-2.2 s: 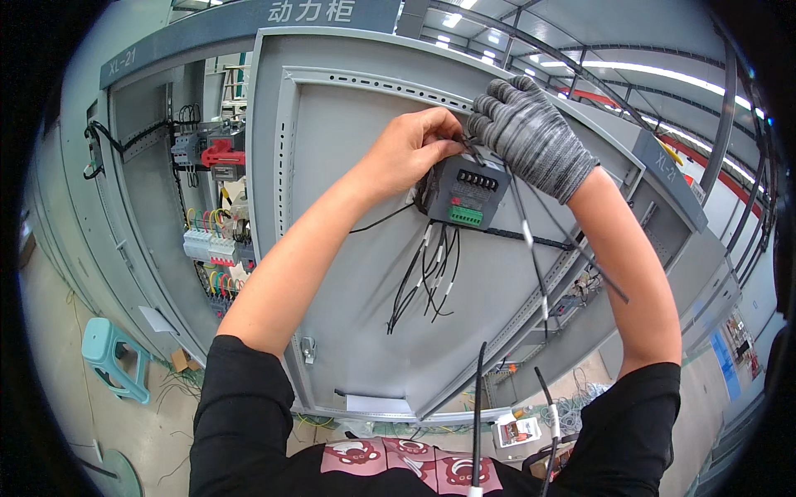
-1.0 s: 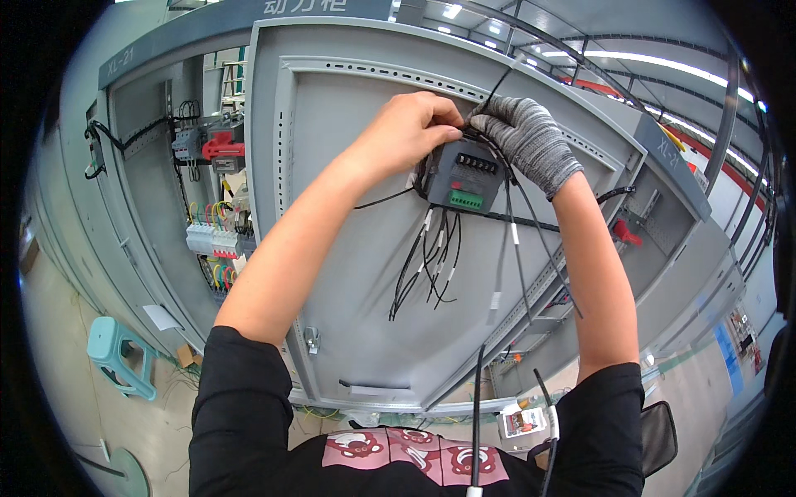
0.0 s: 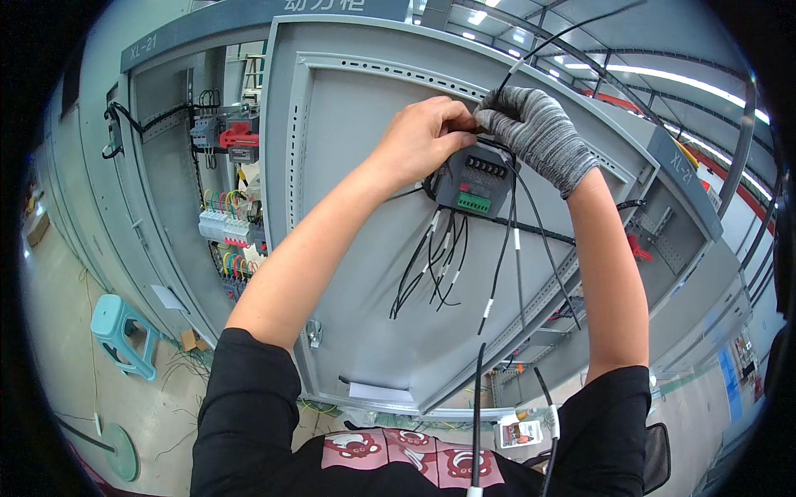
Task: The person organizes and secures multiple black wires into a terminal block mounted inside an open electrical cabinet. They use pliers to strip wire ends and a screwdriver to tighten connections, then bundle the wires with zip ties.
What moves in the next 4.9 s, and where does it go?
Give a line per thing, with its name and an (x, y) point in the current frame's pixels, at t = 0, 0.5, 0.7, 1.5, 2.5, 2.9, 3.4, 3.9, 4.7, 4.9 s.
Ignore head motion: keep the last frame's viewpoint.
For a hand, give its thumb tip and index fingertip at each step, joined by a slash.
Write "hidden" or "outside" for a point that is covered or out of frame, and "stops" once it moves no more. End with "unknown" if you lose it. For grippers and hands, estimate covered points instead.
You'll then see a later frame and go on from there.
black jumper wire with white sleeves: (476, 447) (476, 447) (476, 447) (476, 447) (476, 447) (476, 447) (476, 447) (476, 447) (532, 141) (529, 89)
right hand: (485, 118)/(488, 108) (504, 112)/(505, 106) (500, 121)/(493, 106) (501, 141)/(498, 128) (517, 124)/(513, 117) (482, 127)/(482, 117) (493, 122)/(505, 118) (502, 126)/(506, 119) (651, 191)/(656, 158) (535, 119)/(518, 103)

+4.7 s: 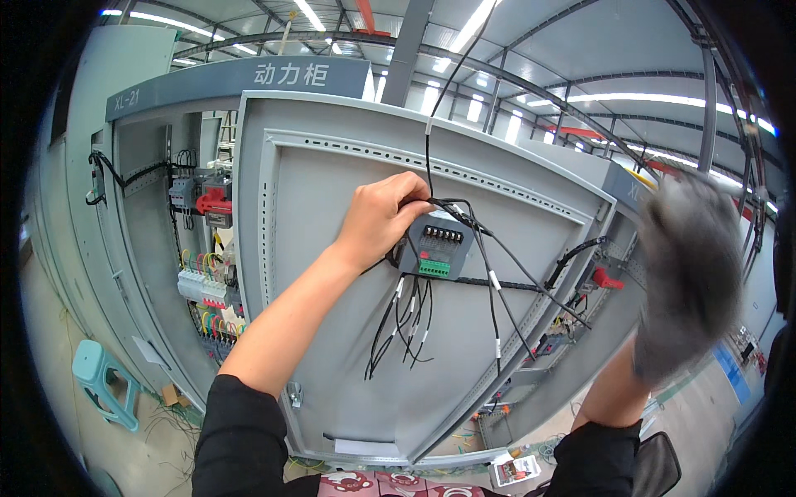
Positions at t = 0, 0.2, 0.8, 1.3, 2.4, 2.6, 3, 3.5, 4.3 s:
bundle of black wires with spiral wrap: (450, 206) (461, 206) (453, 208) (453, 206) (453, 202) (454, 200) (459, 199) (458, 196) (451, 189)
black jumper wire with white sleeves: (482, 229) (477, 162) (446, 173) (445, 167) (454, 174) (450, 176) (455, 182) (449, 172) (435, 172)
left hand: (427, 205)/(422, 199) (433, 205)/(428, 197) (427, 207)/(426, 200) (433, 206)/(433, 188) (445, 210)/(443, 193) (444, 208)/(443, 189) (447, 207)/(444, 191) (442, 203)/(437, 188) (445, 197)/(442, 186)
right hand: (600, 243)/(600, 214) (491, 182)/(474, 169) (469, 199)/(454, 190) (471, 197)/(454, 192) (458, 195)/(467, 198) (460, 183)/(461, 176) (479, 200)/(468, 187) (500, 198)/(480, 227) (442, 209)/(449, 200)

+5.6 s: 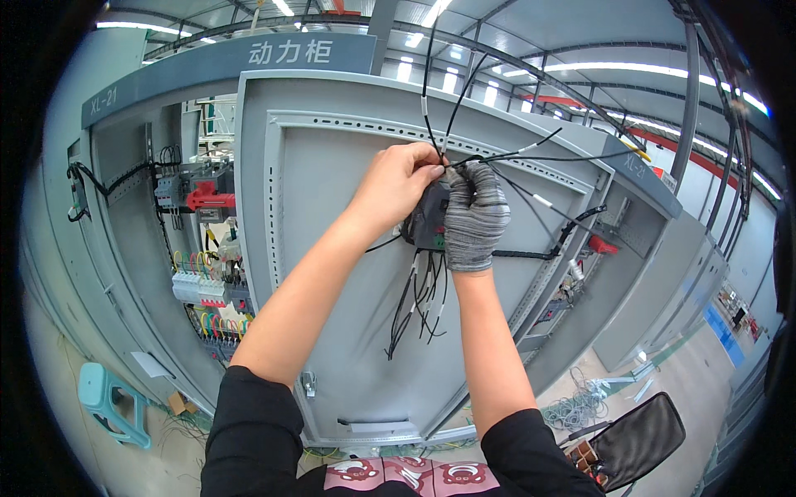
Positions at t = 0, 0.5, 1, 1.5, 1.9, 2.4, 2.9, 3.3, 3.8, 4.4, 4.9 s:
bundle of black wires with spiral wrap: (458, 164) (460, 165) (462, 169) (457, 167) (466, 166) (459, 170) (462, 171) (464, 168) (460, 172) (458, 174) (464, 179)
left hand: (434, 169)/(440, 165) (445, 162)/(443, 157) (443, 163)/(441, 163) (440, 154)/(440, 144) (446, 158)/(437, 160) (447, 186)/(443, 162) (449, 179)/(446, 166) (450, 176)/(448, 162) (446, 178)/(451, 160) (447, 177)/(451, 157) (449, 180)/(455, 164)
right hand: (456, 174)/(463, 170) (447, 174)/(471, 170) (449, 176)/(462, 160) (450, 172)/(451, 161) (451, 177)/(454, 164) (449, 176)/(457, 169) (496, 131)/(481, 133) (476, 186)/(474, 168) (481, 167)/(470, 160) (479, 166)/(469, 162) (466, 167)/(463, 171)

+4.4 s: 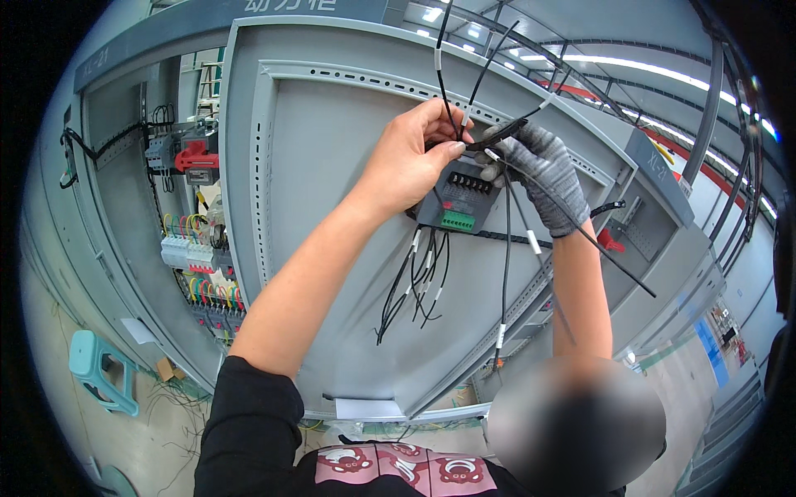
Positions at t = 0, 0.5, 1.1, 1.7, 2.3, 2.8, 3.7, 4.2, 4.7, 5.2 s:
bundle of black wires with spiral wrap: (475, 147) (481, 152) (484, 150) (481, 153) (482, 153) (490, 156) (489, 153) (489, 153) (499, 167) (503, 166)
black jumper wire with white sleeves: (466, 116) (476, 119) (480, 122) (481, 122) (481, 127) (480, 126) (478, 124) (480, 126) (485, 129) (478, 130)
right hand: (499, 141)/(488, 135) (485, 140)/(480, 144) (526, 166)/(523, 147) (509, 242)/(515, 156) (509, 167)/(508, 148) (506, 168)/(498, 151) (474, 133)/(472, 133) (473, 143)/(477, 147) (530, 167)/(521, 161) (503, 328)/(495, 324)

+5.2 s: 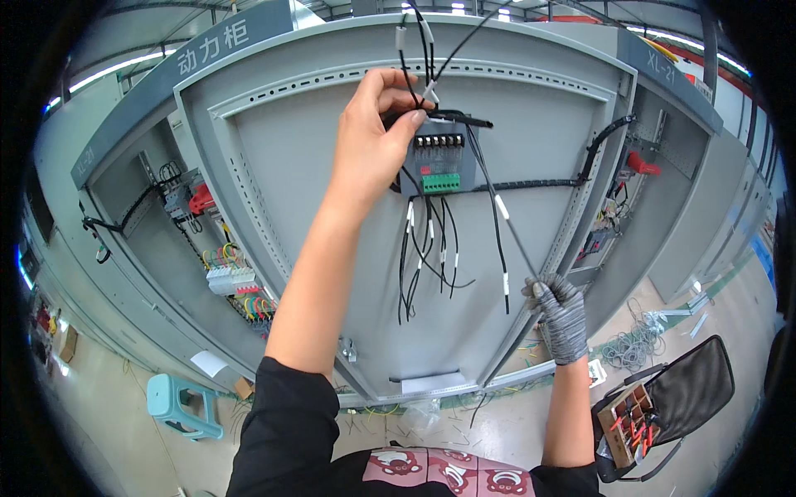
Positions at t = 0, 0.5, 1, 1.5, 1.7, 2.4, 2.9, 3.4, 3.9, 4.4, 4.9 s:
bent black jumper wire with white sleeves: hidden hidden (464, 441) (464, 441) (464, 441) (461, 451) (500, 434) (569, 382) (577, 367) (583, 358) (552, 316)
left hand: (419, 113)/(413, 81) (323, 157)/(322, 134) (465, 445)/(472, 441) (417, 443)/(422, 435) (418, 439)/(419, 432) (426, 439)/(427, 433) (464, 442)/(464, 439) (574, 371)/(576, 375) (592, 356)/(593, 358) (593, 359)/(595, 352) (561, 335)/(552, 334)
right hand: (537, 284)/(530, 281) (545, 364)/(541, 364) (527, 478)/(523, 480) (461, 466)/(459, 469) (462, 455)/(462, 457) (457, 453)/(461, 455) (497, 440)/(498, 438) (567, 387)/(562, 393) (579, 377)/(576, 371) (593, 365)/(577, 371) (586, 381)/(604, 368)

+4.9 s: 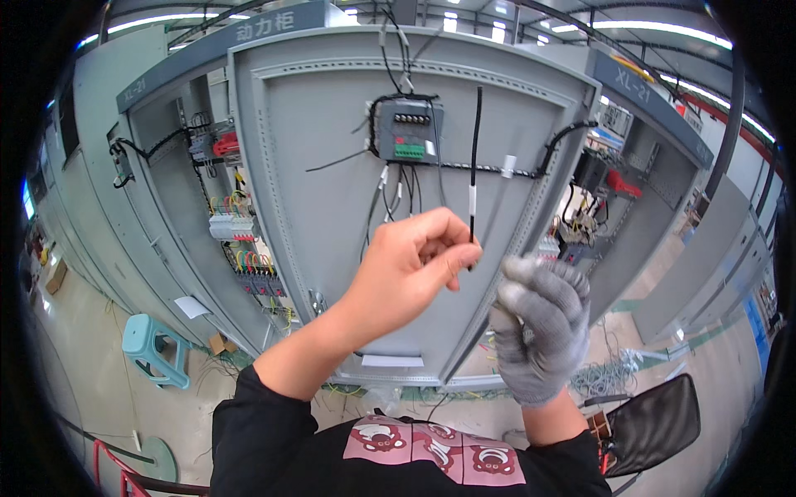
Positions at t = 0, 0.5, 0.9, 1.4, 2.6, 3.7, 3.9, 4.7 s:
bundle of black wires with spiral wrap: (408, 97) (408, 97) (420, 97) (432, 97) stops
bent black jumper wire with white sleeves: (478, 255) (456, 188) (442, 95) (446, 83) (442, 89) (447, 94) (456, 88) (451, 87)
left hand: (473, 255)/(468, 257) (412, 179)/(417, 171) (410, 103)/(415, 83) (420, 99)/(422, 93) (417, 98)/(425, 92) (416, 87)/(419, 85) (417, 88)/(421, 85) (419, 96)/(424, 88)
right hand: (497, 307)/(509, 288) (467, 227)/(445, 214) (437, 111)/(434, 95) (436, 88)/(435, 78) (429, 99)/(431, 85) (447, 87)/(450, 92) (437, 80)/(438, 90) (426, 85)/(442, 89)

